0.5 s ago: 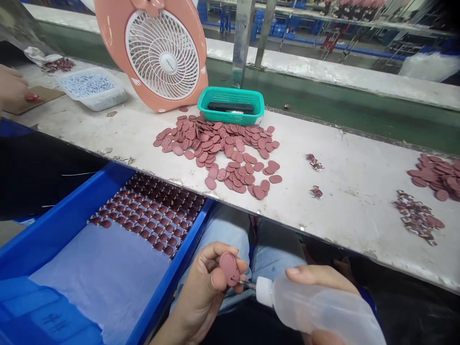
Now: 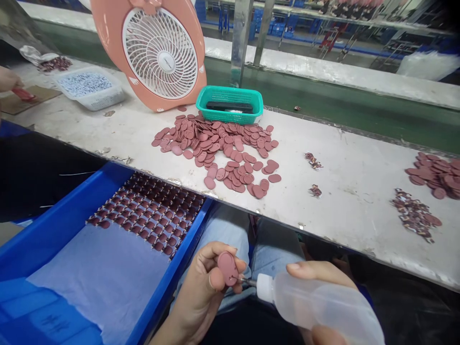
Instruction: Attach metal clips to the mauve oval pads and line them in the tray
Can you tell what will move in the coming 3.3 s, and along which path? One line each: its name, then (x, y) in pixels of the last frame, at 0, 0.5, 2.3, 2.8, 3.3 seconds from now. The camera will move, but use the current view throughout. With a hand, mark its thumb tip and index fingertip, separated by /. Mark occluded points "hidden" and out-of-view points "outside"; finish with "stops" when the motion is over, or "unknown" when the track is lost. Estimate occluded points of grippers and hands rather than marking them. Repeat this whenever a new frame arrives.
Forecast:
translucent glue bottle: (321, 308) (330, 307) (291, 143) stops
mauve oval pad: (228, 268) (227, 269) hidden hidden (238, 254)
small metal clip: (315, 191) (315, 191) (315, 191) (315, 191) (311, 200)
right hand: outside/(280, 272) (333, 343)/(294, 269) (305, 150)/(306, 148) (322, 163)/(322, 163) (311, 201)/(307, 201)

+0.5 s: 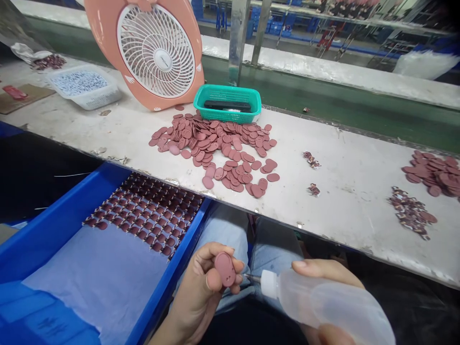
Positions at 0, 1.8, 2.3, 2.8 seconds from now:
translucent glue bottle: (328, 306) (288, 142) stops
mauve oval pad: (225, 269) hidden hidden (237, 254)
small metal clip: (313, 190) (313, 190) (313, 190) (309, 199)
right hand: (331, 342)/(292, 269) (303, 149)/(304, 147) (319, 162)/(320, 162) (309, 200)/(305, 200)

